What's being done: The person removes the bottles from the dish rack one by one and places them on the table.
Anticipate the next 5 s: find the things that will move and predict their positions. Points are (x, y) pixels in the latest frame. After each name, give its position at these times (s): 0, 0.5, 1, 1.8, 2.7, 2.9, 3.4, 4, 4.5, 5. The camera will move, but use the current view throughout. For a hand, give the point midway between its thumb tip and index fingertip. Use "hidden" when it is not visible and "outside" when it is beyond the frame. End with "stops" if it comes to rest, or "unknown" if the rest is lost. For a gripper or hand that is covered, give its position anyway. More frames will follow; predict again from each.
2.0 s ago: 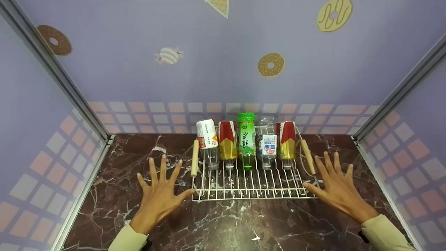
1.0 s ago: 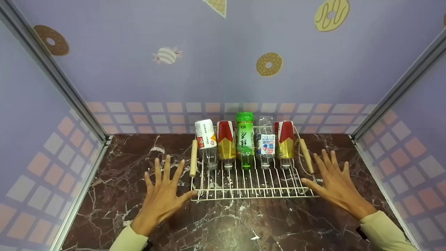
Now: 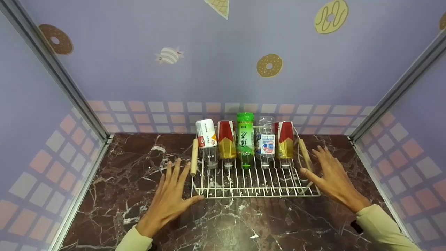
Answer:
right hand: (305, 157) (303, 152) (301, 148) (299, 144) (291, 140) (289, 139) (287, 138) (283, 137) stops

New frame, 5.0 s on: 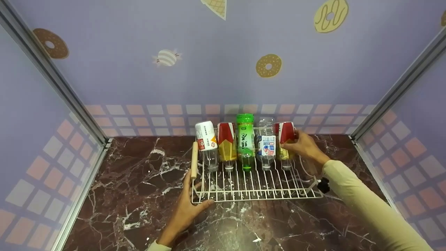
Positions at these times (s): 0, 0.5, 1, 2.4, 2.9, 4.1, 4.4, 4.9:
plastic bottle with red and gold label: (286, 144) (285, 143) (286, 142) (293, 151) (291, 152) (285, 153) (284, 156) (280, 160)
right hand: (282, 137) (281, 141) (282, 140) (293, 145) (290, 148) (284, 150) (282, 152) (279, 156)

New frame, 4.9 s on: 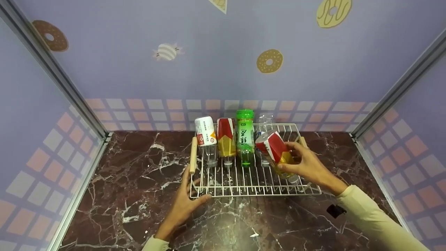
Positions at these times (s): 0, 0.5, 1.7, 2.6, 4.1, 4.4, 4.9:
plastic bottle with red and gold label: (279, 156) (276, 161) (267, 171) (262, 182) (252, 191) (252, 194) (250, 198)
left hand: (197, 175) (197, 175) (195, 178) (196, 178) (224, 186) (229, 189) (238, 194)
right hand: (278, 152) (275, 157) (267, 169) (260, 178) (250, 186) (249, 188) (249, 193)

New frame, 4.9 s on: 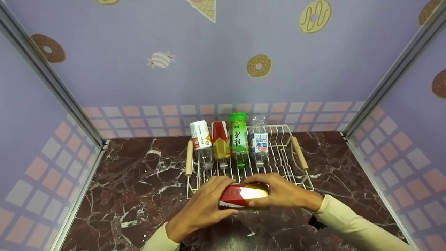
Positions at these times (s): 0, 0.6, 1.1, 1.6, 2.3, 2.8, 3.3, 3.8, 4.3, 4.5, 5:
plastic bottle with red and gold label: (245, 196) (242, 198) (240, 198) (237, 196) (229, 192) (214, 180) (191, 165) (176, 158) (172, 159) (172, 158) (174, 155)
left hand: (233, 193) (238, 198) (241, 199) (237, 196) (227, 192) (212, 180) (189, 166) (174, 159) (170, 159) (171, 157) (174, 153)
right hand: (244, 192) (245, 193) (243, 195) (244, 191) (247, 185) (253, 182) (257, 179) stops

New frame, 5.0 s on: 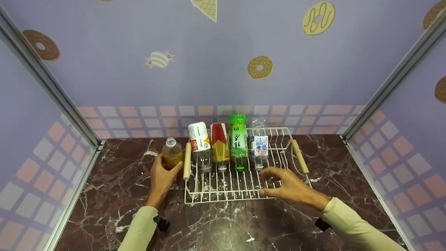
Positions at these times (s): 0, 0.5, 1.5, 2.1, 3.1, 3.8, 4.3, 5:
plastic bottle with red and gold label: (172, 157) (173, 151) (173, 148) stops
left hand: (172, 155) (172, 150) (172, 147) (172, 146) (169, 152) (173, 163) (174, 168) (185, 176)
right hand: (257, 181) (257, 180) (261, 177) (262, 178) (265, 175) (265, 171) (264, 169) (267, 157)

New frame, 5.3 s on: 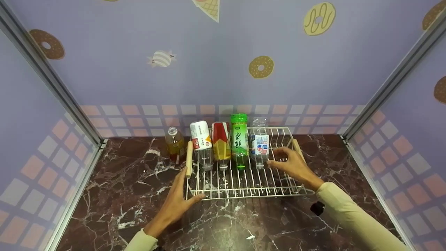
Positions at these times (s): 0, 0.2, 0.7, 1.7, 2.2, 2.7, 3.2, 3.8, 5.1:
right hand: (268, 154) (268, 153) (267, 148) (263, 142) (263, 145) (262, 144) (263, 144) (263, 147) (265, 154)

